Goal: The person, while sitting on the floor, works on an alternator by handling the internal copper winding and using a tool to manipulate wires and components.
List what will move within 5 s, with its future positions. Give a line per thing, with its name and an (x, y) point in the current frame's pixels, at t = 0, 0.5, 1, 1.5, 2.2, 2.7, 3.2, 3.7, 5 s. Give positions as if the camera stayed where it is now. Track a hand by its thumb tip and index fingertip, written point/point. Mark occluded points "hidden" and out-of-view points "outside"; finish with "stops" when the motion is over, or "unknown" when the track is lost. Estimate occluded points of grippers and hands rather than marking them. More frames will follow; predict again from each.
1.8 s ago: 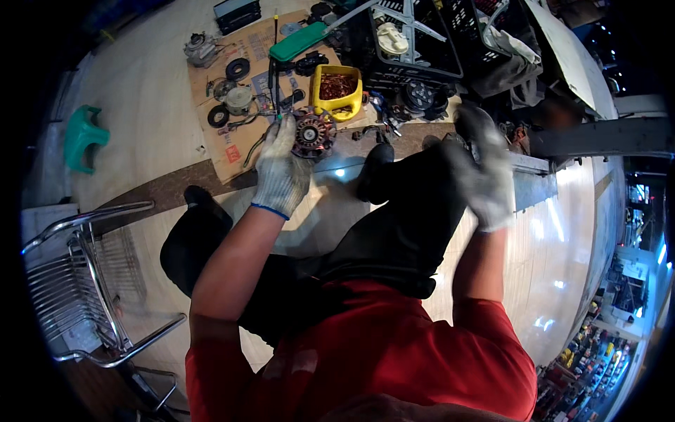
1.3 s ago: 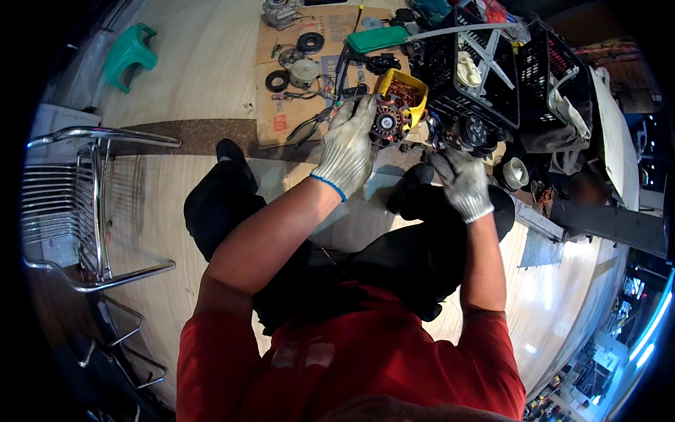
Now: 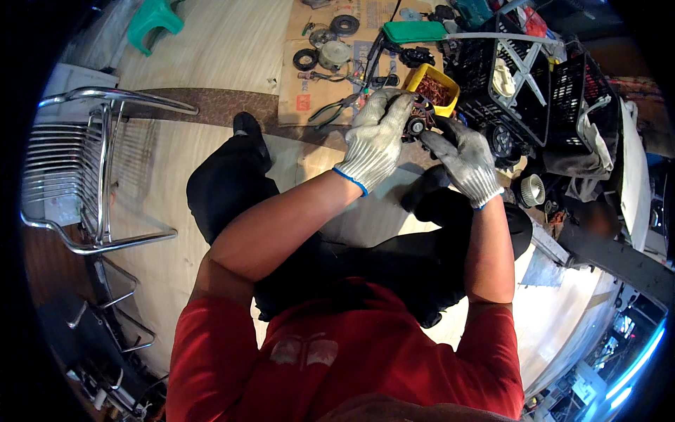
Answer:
round motor armature with copper windings: (417, 119) (427, 137) (447, 145) (427, 120) (404, 122) (391, 115) (377, 94) (421, 129) (424, 123)
long strand of copper wire: hidden (454, 145) (477, 184) (491, 209) (468, 173) (437, 134) (476, 164) hidden (483, 180)
left hand: (406, 99)/(412, 98) (423, 104)/(427, 106) (450, 126)/(447, 122) (425, 100)/(419, 97) (400, 97)/(403, 91) (381, 84)/(395, 91) (357, 68)/(375, 67) (408, 103)/(413, 103) (412, 96)/(424, 97)
right hand: (425, 137)/(435, 123) (459, 134)/(462, 131) (519, 206)/(521, 195) (516, 288)/(510, 283) (439, 146)/(441, 136) (465, 145)/(466, 133) (531, 236)/(531, 232) (531, 296)/(543, 282) (518, 221)/(515, 216)

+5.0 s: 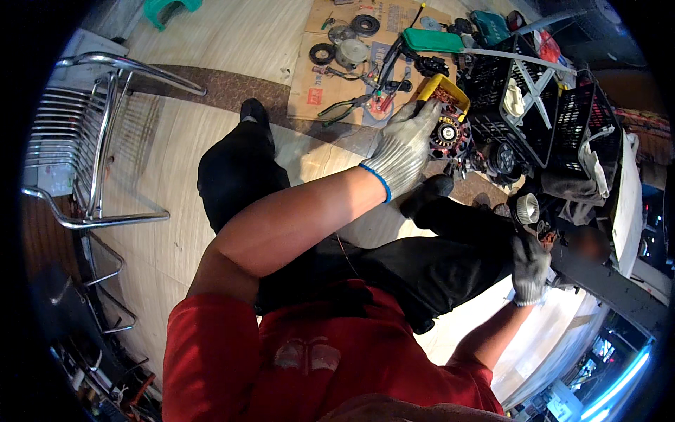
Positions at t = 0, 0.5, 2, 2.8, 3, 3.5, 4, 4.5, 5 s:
round motor armature with copper windings: (447, 134) (456, 152) (453, 171) (430, 139) (431, 134) (382, 81) (403, 103) (440, 137) (440, 151)
long strand of copper wire: (490, 195) (494, 232) (467, 164) (445, 173) (425, 180) (494, 215) (478, 229) hidden hidden
left hand: (440, 107)/(450, 108) (447, 128)/(456, 125) (459, 144)/(454, 142) (425, 108)/(435, 114) (427, 103)/(435, 107) (370, 68)/(389, 73) (403, 85)/(409, 87) (445, 117)/(434, 98) (436, 131)/(440, 122)
right hand: (519, 238)/(516, 233) (511, 300)/(509, 292) (488, 190)/(489, 180) (483, 201)/(482, 198) (466, 228)/(468, 218) (525, 285)/(528, 283) (525, 343)/(527, 346) (502, 228)/(538, 210) (476, 156)/(473, 155)

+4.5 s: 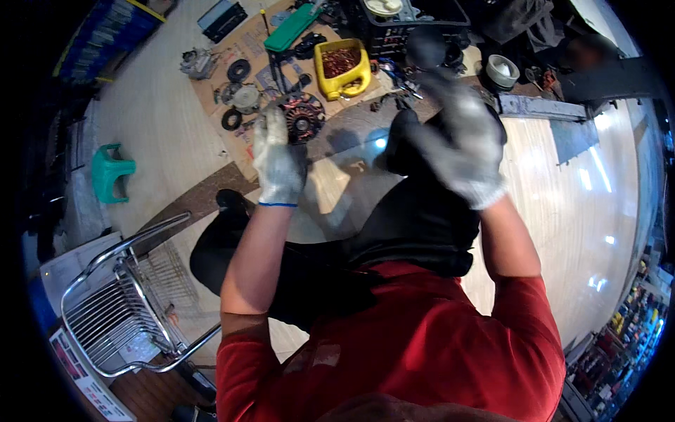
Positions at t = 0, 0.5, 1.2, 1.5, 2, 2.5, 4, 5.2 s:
round motor armature with copper windings: (301, 117) (309, 126) (296, 120) (282, 114) (282, 114) (295, 117) (271, 113) (296, 124)
long strand of copper wire: hidden hidden hidden (324, 135) (439, 150) (425, 138) (396, 145) hidden
left hand: (276, 108)/(274, 96) (285, 121)/(290, 108) (265, 107)/(279, 95) (247, 106)/(261, 93) (260, 103)/(270, 91) (268, 115)/(283, 105) (234, 109)/(254, 96) (266, 109)/(277, 101)
right hand: (413, 129)/(426, 78) (337, 98)/(345, 95) (329, 126)/(345, 95) (354, 147)/(359, 142) (527, 197)/(534, 197) (529, 180)/(543, 145) (454, 179)/(461, 174) (335, 102)/(343, 100)

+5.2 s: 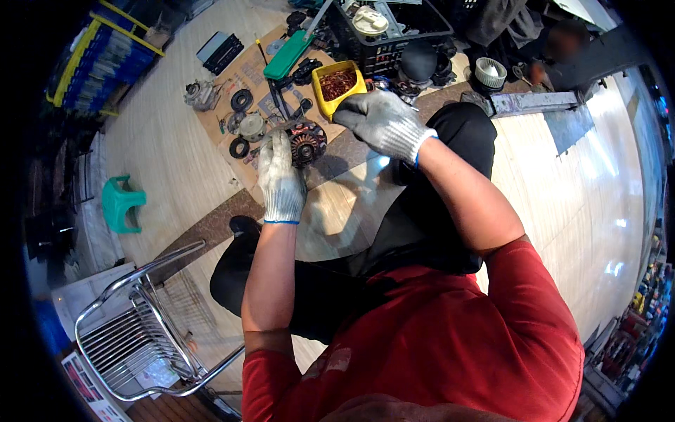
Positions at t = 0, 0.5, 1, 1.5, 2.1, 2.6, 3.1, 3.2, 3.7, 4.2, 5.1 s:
round motor armature with copper windings: (305, 143) (293, 143) (298, 142) (277, 137) (260, 141) (289, 145) (304, 142) (307, 143) (289, 146) (302, 144) (299, 149)
long strand of copper wire: hidden (360, 154) (350, 160) (340, 166) (442, 128) (418, 152) (386, 153) (379, 154) (342, 156) (456, 158) (343, 133)
left hand: (276, 131)/(286, 124) (262, 132)/(288, 121) (268, 133)/(281, 123) (251, 134)/(268, 121) (242, 134)/(259, 124) (270, 140)/(286, 126) (279, 136)/(279, 127) (283, 136)/(284, 127) (261, 136)/(282, 125) (269, 134)/(279, 124) (270, 132)/(288, 123)
right hand: (339, 120)/(346, 118) (401, 162)/(397, 154) (327, 149)/(339, 119) (387, 184)/(383, 182) (567, 168)/(569, 164) (488, 134)/(498, 106) (322, 154)/(338, 144) (334, 150)/(342, 142) (376, 154)/(375, 151) (326, 150)/(340, 135) (368, 140)/(365, 135)

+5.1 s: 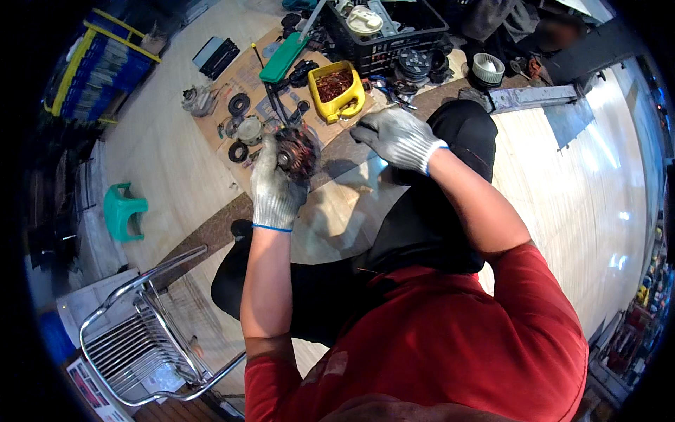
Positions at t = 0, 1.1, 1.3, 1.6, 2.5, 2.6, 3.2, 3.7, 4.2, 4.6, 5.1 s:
round motor armature with copper windings: (295, 152) (280, 143) (283, 145) (281, 155) (283, 153) (282, 158) (265, 152) (270, 154) stops
long strand of copper wire: (337, 135) (390, 198) (390, 198) (390, 198) (389, 178) (389, 176) (309, 144) (302, 136) stops
left hand: (266, 136)/(284, 126) (244, 147)/(249, 133) (244, 145)/(258, 125) (238, 147)/(267, 129) (250, 147)/(265, 136) (257, 149)/(265, 141) (232, 146)/(256, 133) (240, 149)/(253, 137) (244, 144)/(257, 135) (244, 141)/(260, 132) (244, 139)/(257, 134)
right hand: (365, 141)/(362, 136) (547, 202)/(548, 192) (542, 170)/(544, 148) (400, 115)/(393, 102) (312, 159)/(310, 154) (313, 154)/(312, 150) (330, 148)/(335, 146) (317, 152)/(310, 135) (317, 149)/(317, 149) (317, 157)/(306, 156) (320, 155)/(317, 154)

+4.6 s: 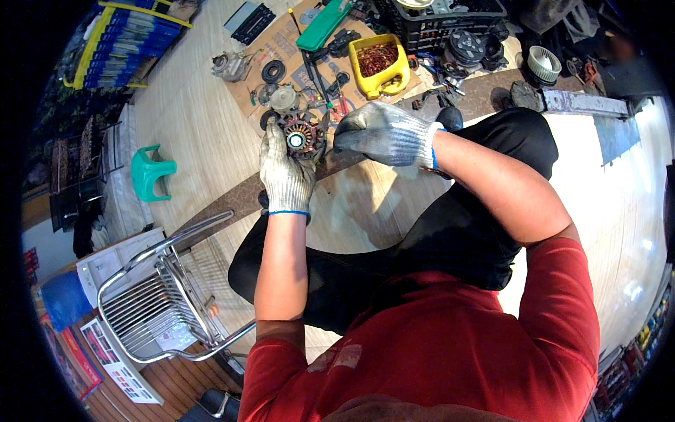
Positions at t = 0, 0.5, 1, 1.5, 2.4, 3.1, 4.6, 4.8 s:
round motor armature with copper windings: (301, 136) (300, 134) (313, 135) (301, 138) (300, 126) (306, 132) (266, 119) (269, 121)
long strand of copper wire: (329, 134) (332, 130) (338, 124) (343, 119) (451, 201) (455, 181) (499, 101) (493, 97)
left hand: (268, 125)/(288, 114) (267, 122)/(284, 116) (289, 124)/(298, 114) (264, 122)/(289, 113) (266, 119)/(278, 103) (266, 121)/(291, 106) (250, 112)/(263, 104) (253, 111)/(265, 104)
right hand: (347, 150)/(336, 147) (350, 149)/(349, 145) (338, 139)/(343, 132) (373, 116)/(361, 112) (382, 150)/(387, 112) (387, 126)/(369, 122) (618, 185)/(619, 182) (637, 194)/(639, 192)

